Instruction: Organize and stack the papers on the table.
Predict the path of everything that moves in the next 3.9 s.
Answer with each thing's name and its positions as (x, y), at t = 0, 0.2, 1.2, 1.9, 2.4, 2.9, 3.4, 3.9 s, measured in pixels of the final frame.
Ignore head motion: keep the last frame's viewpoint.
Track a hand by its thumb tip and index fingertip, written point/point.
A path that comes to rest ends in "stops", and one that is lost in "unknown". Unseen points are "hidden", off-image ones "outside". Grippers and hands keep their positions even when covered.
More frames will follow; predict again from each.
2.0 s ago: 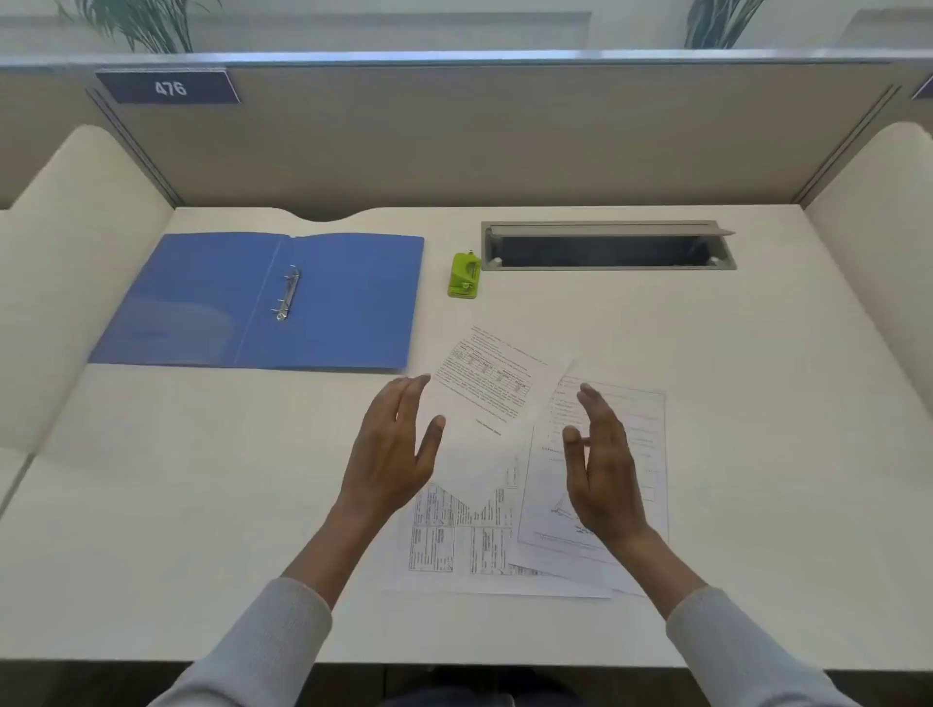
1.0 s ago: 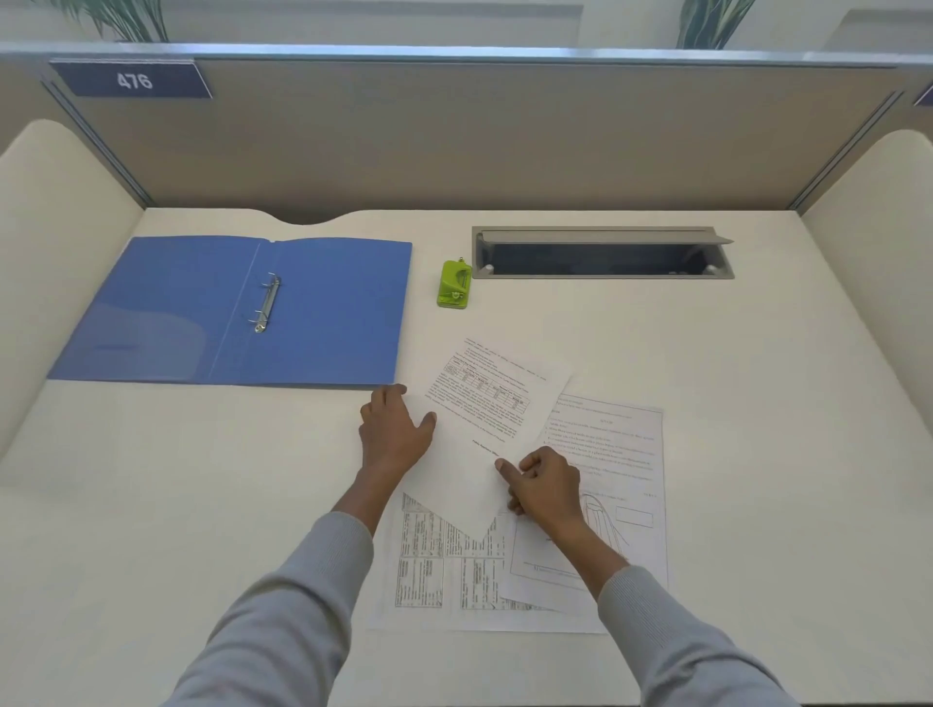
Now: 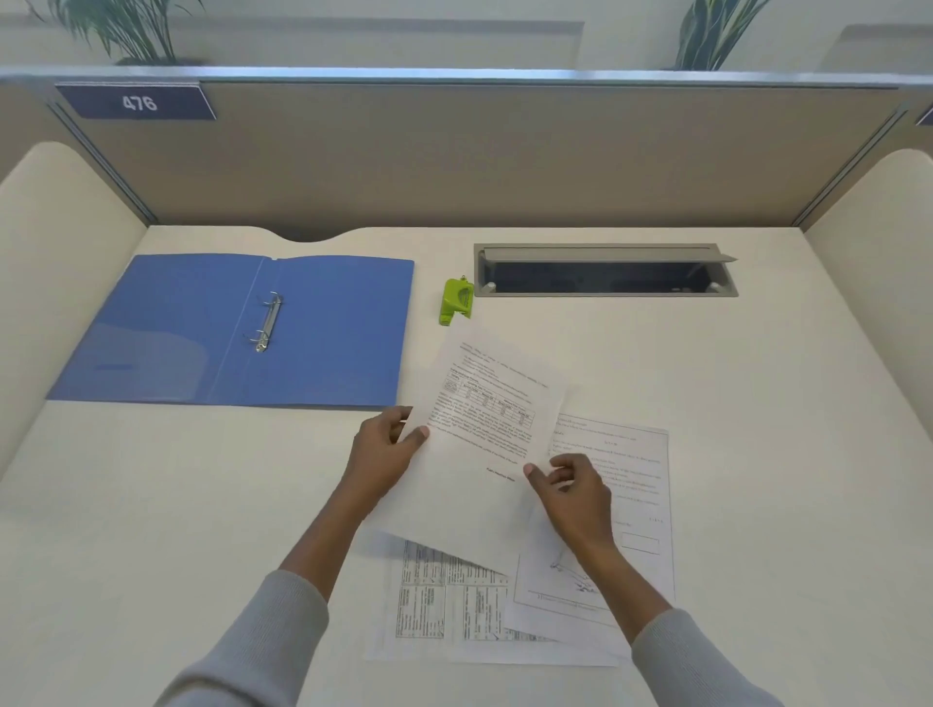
white sheet with text and a small table: (472, 445) (476, 455) (472, 516) (475, 513) (480, 516) (445, 537) (444, 528) hidden
white sheet with a tent drawing: (605, 525) (605, 525) (604, 532) (624, 484) (605, 445) (532, 509) (517, 505) (530, 492)
left hand: (424, 427)/(425, 415) (426, 447)/(424, 431) (428, 499)/(424, 484) (428, 500)/(428, 485) (441, 501)/(440, 486) (444, 485)/(454, 489) (465, 498)/(463, 477) (475, 508)/(476, 470)
right hand: (529, 465)/(550, 465) (543, 459)/(552, 452) (601, 506)/(676, 513) (656, 439)/(662, 426) (658, 403)/(663, 389) (591, 467)/(583, 465) (572, 478)/(576, 462) (573, 471)/(562, 455)

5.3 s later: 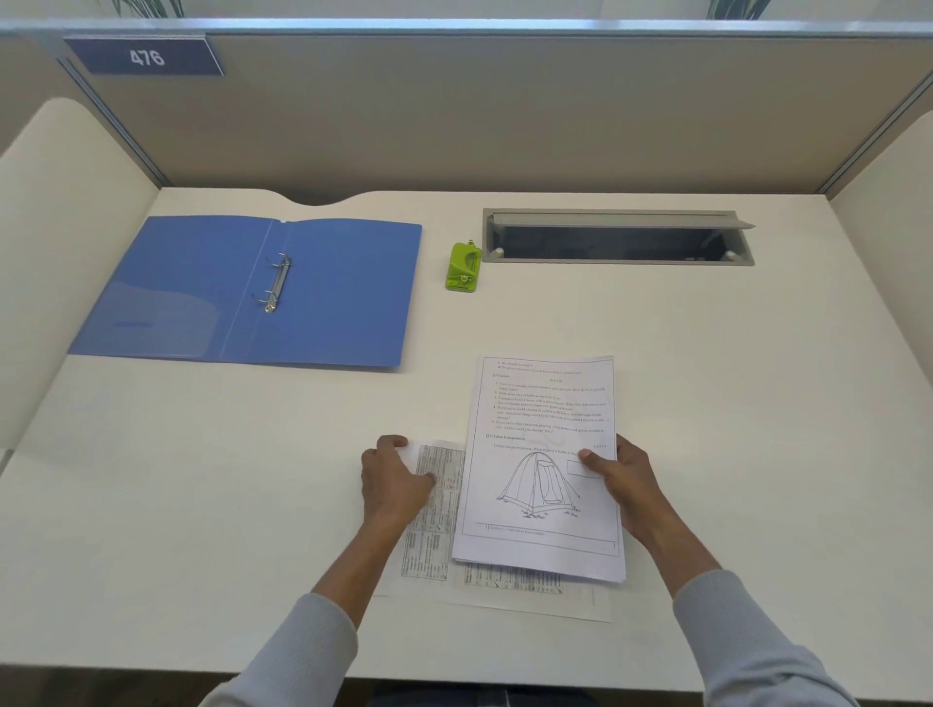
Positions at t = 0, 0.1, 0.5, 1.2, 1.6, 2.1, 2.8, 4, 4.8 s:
white sheet with a tent drawing: (542, 464) (544, 462) (560, 441) (581, 444) (582, 438) (594, 462) (574, 440) (518, 482) (517, 480)
white sheet with dense printed tables: (452, 536) (449, 533) (431, 478) (402, 366) (393, 345) (430, 372) (487, 484) (314, 518) (354, 486)
left hand: (432, 476)/(403, 445) (423, 469)/(388, 438) (394, 392)/(408, 385) (292, 296)/(307, 287) (268, 298)/(273, 284) (306, 296)/(312, 283) (473, 344)/(487, 345) (398, 463)/(361, 440) (415, 435)/(413, 451)
right hand: (580, 456)/(578, 435) (581, 455)/(580, 433) (600, 441)/(599, 420) (613, 454)/(616, 437) (611, 450)/(615, 433) (603, 447)/(603, 431) (559, 452)/(545, 437) (552, 462)/(546, 448) (552, 463)/(547, 449)

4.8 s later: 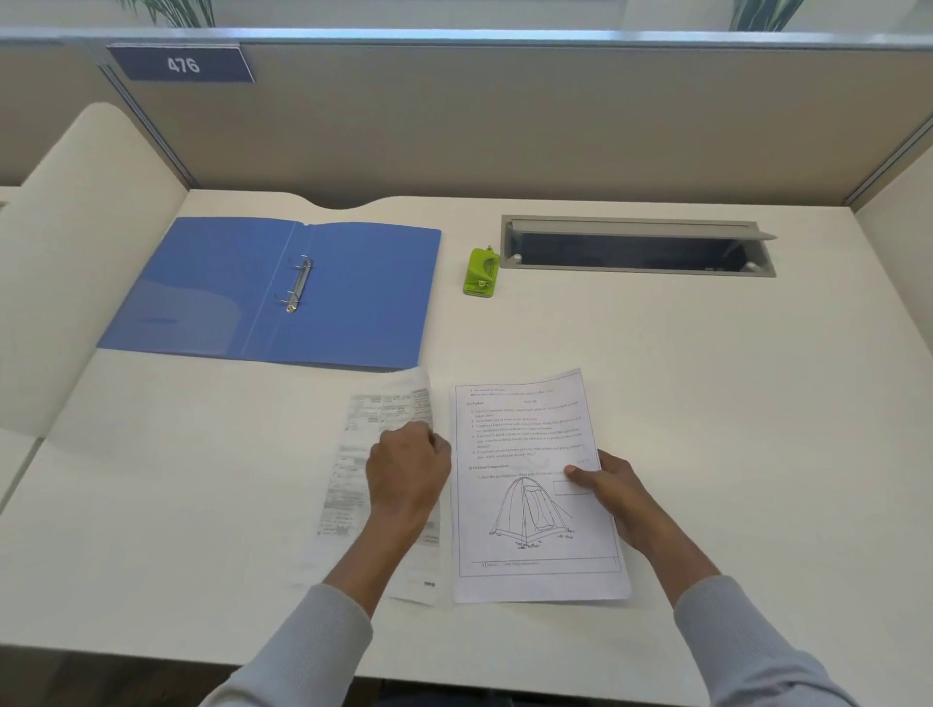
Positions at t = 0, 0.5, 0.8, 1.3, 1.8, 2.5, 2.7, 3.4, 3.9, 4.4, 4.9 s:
white sheet with a tent drawing: (531, 485) (551, 527) (542, 528) (533, 566) (596, 437) (597, 491) (552, 488) (532, 517) hidden hidden hidden
white sheet with dense printed tables: (372, 484) (531, 417) (572, 438) (526, 463) (525, 482) (516, 469) (486, 435) (553, 400) (541, 484) stops
left hand: (431, 436)/(428, 453) (556, 452)/(557, 458) (540, 471)/(543, 471) (453, 460)/(451, 471) (450, 450)/(448, 428) (464, 438)/(468, 424) (458, 380)/(467, 375) (596, 367)/(570, 383) (611, 468)/(594, 472) (581, 469)/(608, 464) (477, 424)/(456, 398)
right hand: (567, 470)/(561, 455) (565, 470)/(559, 455) (581, 461)/(576, 474) (571, 466)/(558, 457) (577, 459)/(563, 454) (594, 440)/(568, 450) (599, 437)/(570, 449) (599, 444)/(572, 453) (594, 449)/(580, 455) (624, 420)/(571, 444) (573, 465)/(566, 452)

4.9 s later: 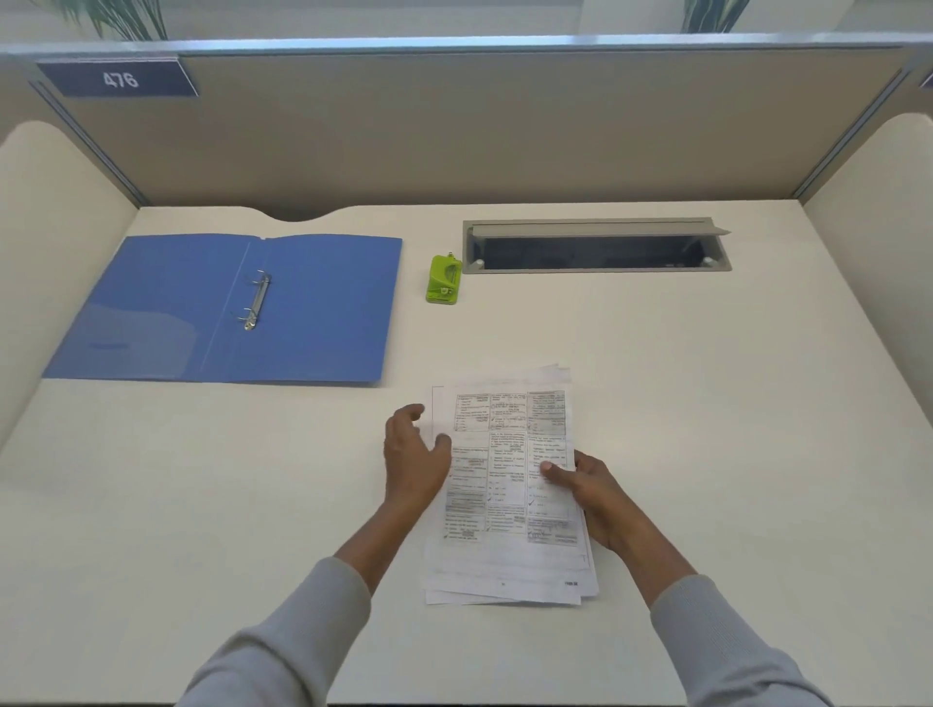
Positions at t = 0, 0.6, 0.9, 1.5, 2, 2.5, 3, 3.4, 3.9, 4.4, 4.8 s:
white sheet with dense printed tables: (507, 485) (511, 429) (512, 405) (503, 387) (515, 370) (492, 359) (534, 388) (523, 390) (525, 368) stops
left hand: (442, 434)/(421, 409) (458, 404)/(474, 404) (450, 402)/(452, 382) (438, 389)/(442, 359) (448, 378)/(464, 359) (437, 379)/(438, 354) (451, 361)/(451, 336) (435, 381)/(444, 369) (443, 376)/(443, 361) (445, 387)/(440, 367) (441, 387)/(440, 378)
right hand: (541, 469)/(534, 456) (556, 418)/(543, 401) (561, 411)/(553, 388) (564, 409)/(558, 379) (562, 396)/(559, 367) (569, 382)/(564, 382) (597, 370)/(575, 362) (625, 376)/(635, 348) (598, 392)/(605, 374) (594, 395)/(597, 386) (591, 399)/(593, 386)

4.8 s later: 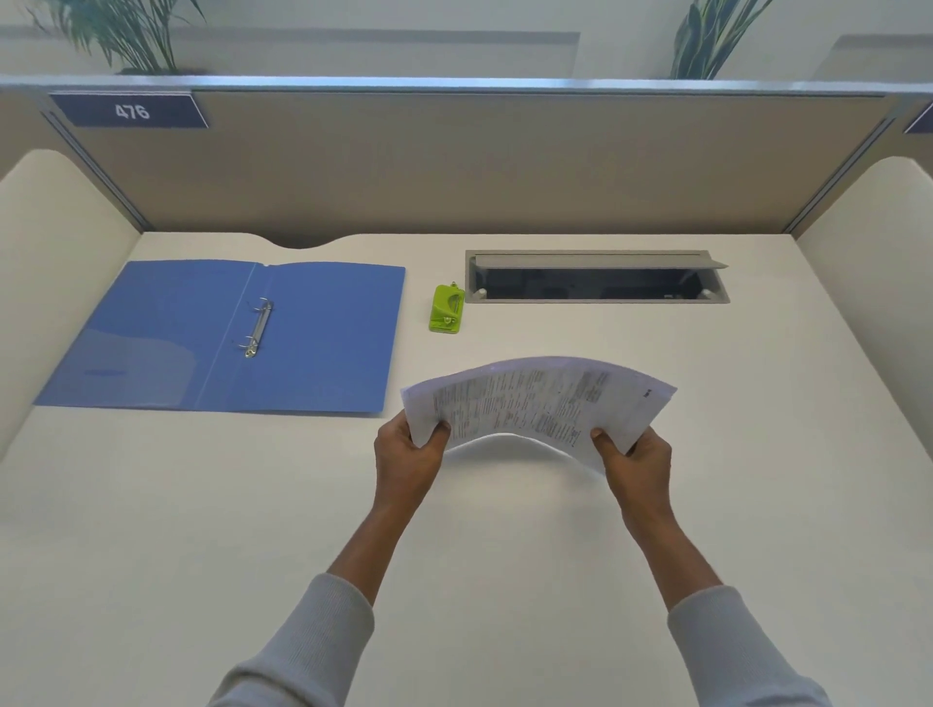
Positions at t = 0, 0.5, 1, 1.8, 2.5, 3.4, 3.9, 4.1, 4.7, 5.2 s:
white sheet with dense printed tables: (528, 402) (525, 397) (534, 377) (511, 400) (511, 408) (520, 401) (523, 399) (522, 402) (528, 397) (518, 456)
left hand: (446, 421)/(445, 412) (441, 416)/(438, 402) (417, 406)/(375, 385) (461, 416)/(463, 403) (461, 405)/(473, 384) (449, 409)/(455, 389) (444, 414)/(450, 406) (444, 417)/(449, 416) (447, 413)/(453, 404) (450, 457)/(456, 444)
right hand: (596, 434)/(599, 420) (595, 430)/(597, 417) (600, 431)/(602, 411) (555, 481)/(562, 461) (577, 395)/(584, 360) (579, 422)/(579, 401) (580, 425)/(577, 401) (578, 430)/(574, 408) (583, 425)/(579, 402) (568, 454)/(559, 435)

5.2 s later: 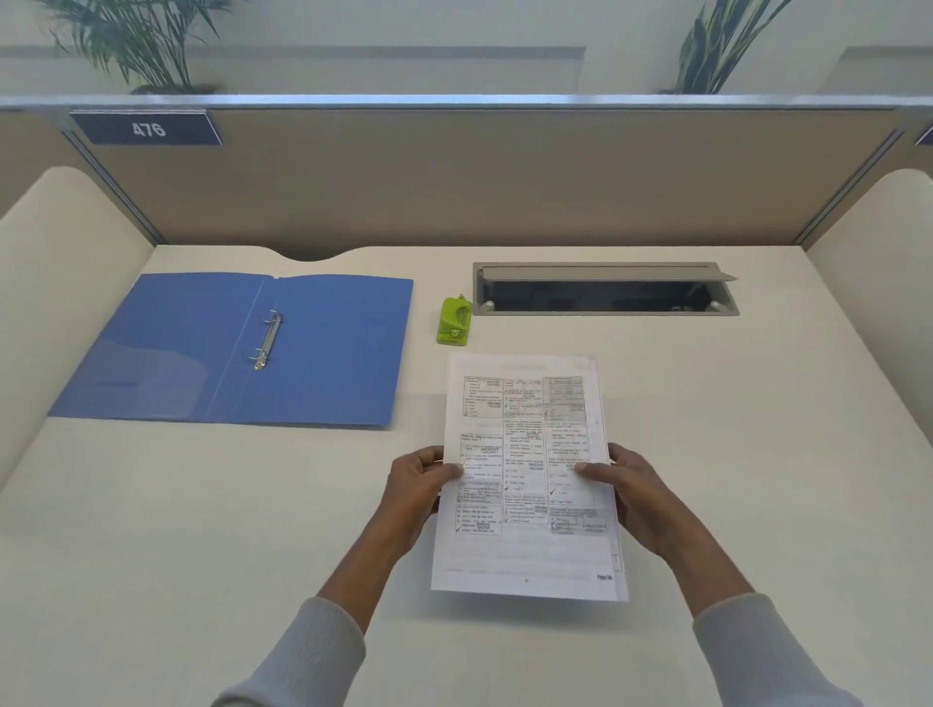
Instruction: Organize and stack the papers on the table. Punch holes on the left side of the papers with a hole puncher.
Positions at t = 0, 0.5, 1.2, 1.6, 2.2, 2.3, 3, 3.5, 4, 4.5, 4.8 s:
white sheet with dense printed tables: (526, 471) (527, 487) (523, 478) (525, 482) (525, 483) (525, 484) (530, 491) (538, 506) stops
green hole punch: (453, 321) (453, 321) (453, 321) (453, 321) (455, 318) (455, 320) (441, 356) (433, 416) (436, 467) (441, 479) (442, 478)
left hand: (458, 471)/(464, 458) (464, 486)/(468, 473) (459, 475)/(464, 468) (449, 406)/(446, 413) (448, 299)/(439, 304) (448, 305)/(441, 308) (430, 352)/(428, 352) (420, 413)/(422, 413) (424, 461)/(427, 463) (433, 473)/(436, 474) (437, 476)/(436, 470)
right hand: (577, 470)/(568, 449) (564, 489)/(560, 472) (551, 477)/(549, 465) (551, 476)/(551, 464) (551, 477)/(550, 468) (551, 477)/(549, 469) (554, 488)/(553, 478) (565, 502)/(561, 487) (559, 509)/(558, 493) stops

